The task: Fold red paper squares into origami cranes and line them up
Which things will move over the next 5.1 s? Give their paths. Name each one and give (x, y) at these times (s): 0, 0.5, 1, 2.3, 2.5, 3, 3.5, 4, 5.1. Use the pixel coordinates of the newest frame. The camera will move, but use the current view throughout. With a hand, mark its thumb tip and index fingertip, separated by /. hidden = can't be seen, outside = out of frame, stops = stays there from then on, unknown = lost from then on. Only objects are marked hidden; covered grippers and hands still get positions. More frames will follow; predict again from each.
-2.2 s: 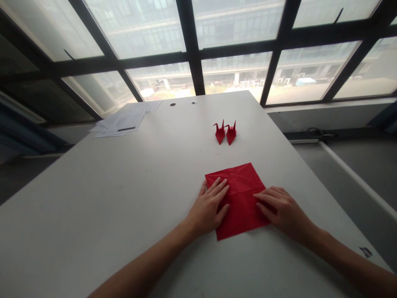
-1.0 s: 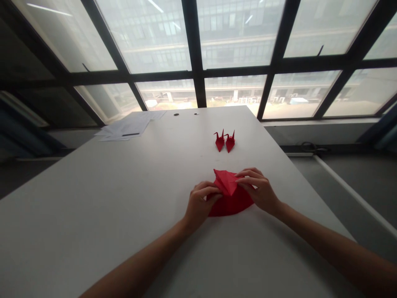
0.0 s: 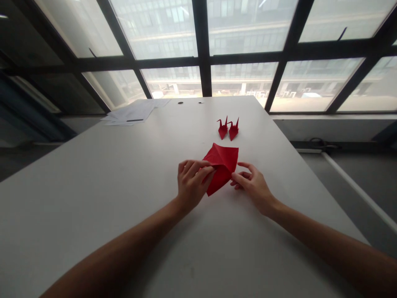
red origami paper square: (220, 168) (224, 167) (222, 168) (230, 189) (228, 188) (225, 188) (223, 185) (224, 184) (220, 178)
left hand: (214, 172)/(214, 172) (215, 173)/(215, 174) (211, 168)/(209, 168) (225, 189)/(232, 174) (226, 191)/(230, 173) (218, 182)/(224, 168) (227, 195)/(226, 170) (225, 193)/(224, 169) (213, 178)/(217, 171)
right hand: (233, 173)/(237, 164) (236, 172)/(240, 165) (243, 165)/(242, 155) (236, 177)/(232, 171) (234, 184)/(228, 170) (231, 192)/(224, 174) (227, 190)/(224, 171) (231, 184)/(223, 169) (224, 191)/(222, 179)

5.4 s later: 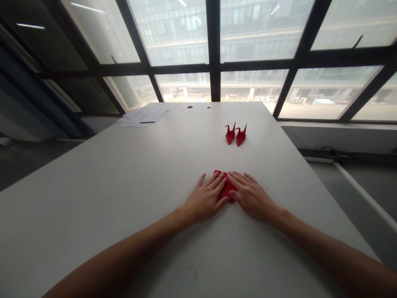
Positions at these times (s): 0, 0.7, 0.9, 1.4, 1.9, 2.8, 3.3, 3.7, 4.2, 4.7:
left hand: (230, 199)/(230, 178) (223, 189)/(225, 172) (219, 185)/(220, 170) (227, 198)/(234, 179) (226, 198)/(231, 177) (228, 202)/(232, 177) unknown
right hand: (230, 193)/(226, 178) (228, 199)/(227, 177) (228, 199)/(226, 177) (233, 193)/(227, 177) (237, 190)/(232, 175) (229, 200)/(225, 177) (236, 187)/(233, 170) (235, 191)/(231, 175) (247, 183)/(241, 168) (231, 201)/(228, 185)

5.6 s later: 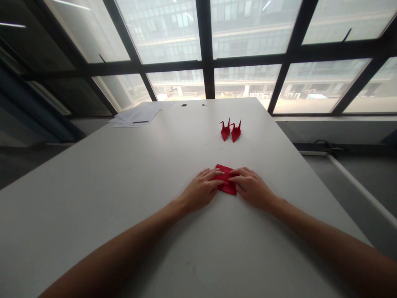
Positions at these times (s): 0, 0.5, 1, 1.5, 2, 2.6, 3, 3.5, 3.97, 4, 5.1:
left hand: (219, 187)/(228, 183) (224, 200)/(222, 177) (230, 198)/(231, 178) (230, 199)/(231, 177) (226, 197)/(215, 174) (220, 183)/(223, 176) (217, 184)/(225, 176) (222, 187)/(226, 178) (223, 186)/(228, 180) (223, 186)/(228, 181) (224, 189)/(230, 186)
right hand: (236, 182)/(227, 183) (227, 195)/(225, 173) (227, 190)/(225, 173) (226, 194)/(223, 174) (225, 194)/(225, 175) (224, 194)/(222, 190) (239, 174)/(234, 170) (239, 176)/(234, 175) (240, 175)/(234, 173) (240, 175)/(233, 173) (232, 187)/(224, 180)

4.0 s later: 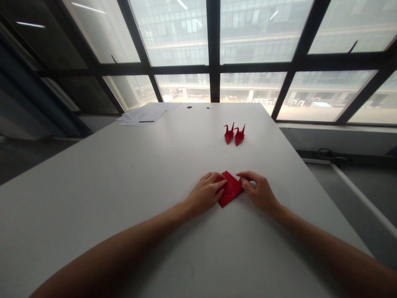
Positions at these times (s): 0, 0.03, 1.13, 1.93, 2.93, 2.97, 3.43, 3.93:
left hand: (224, 189)/(230, 184) (224, 189)/(230, 184) (226, 192)/(232, 189) (232, 205)/(233, 186) (232, 207)/(234, 190) (233, 208)/(234, 190) (238, 217)/(231, 189) (238, 218)/(232, 188)
right hand: (242, 179)/(236, 177) (242, 179)/(236, 177) (233, 191)/(226, 183) (231, 192)/(224, 175) (232, 190)/(225, 174) (232, 191)/(225, 174) (235, 188)/(225, 174) (236, 187)/(227, 173)

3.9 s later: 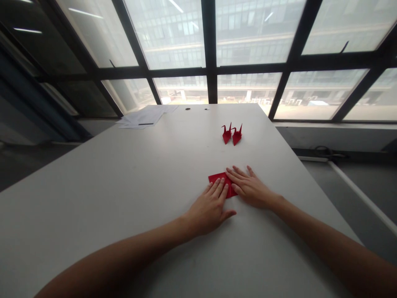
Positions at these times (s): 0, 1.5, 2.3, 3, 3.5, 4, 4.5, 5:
left hand: (237, 214)/(230, 186) (238, 215)/(230, 185) (238, 215)/(231, 186) (226, 190)/(227, 175) (214, 181)/(222, 172) (216, 181)/(222, 175) (215, 177)/(216, 175) (215, 174)/(214, 176)
right hand: (234, 185)/(225, 172) (234, 183)/(229, 168) (229, 189)/(223, 174) (231, 188)/(226, 169) (228, 195)/(225, 183) (236, 180)/(230, 173) (236, 179)/(233, 175) (239, 176)/(237, 177)

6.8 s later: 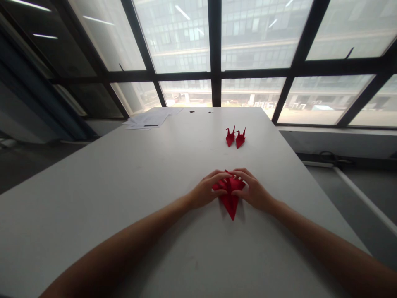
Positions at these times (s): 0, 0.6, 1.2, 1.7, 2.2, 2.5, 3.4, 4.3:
red origami paper square: (230, 192) (230, 195) (229, 194) (228, 188) (227, 188) (225, 186) stops
left hand: (226, 191)/(232, 178) (231, 202)/(235, 179) (223, 186)/(232, 178) (220, 186)/(227, 175) (219, 185)/(226, 174) (215, 178)/(217, 167) (221, 186)/(226, 173) (232, 197)/(235, 180)
right hand: (234, 191)/(229, 174) (237, 184)/(232, 179) (234, 197)/(227, 189) (230, 225)/(219, 192) (230, 222)/(218, 193) unknown

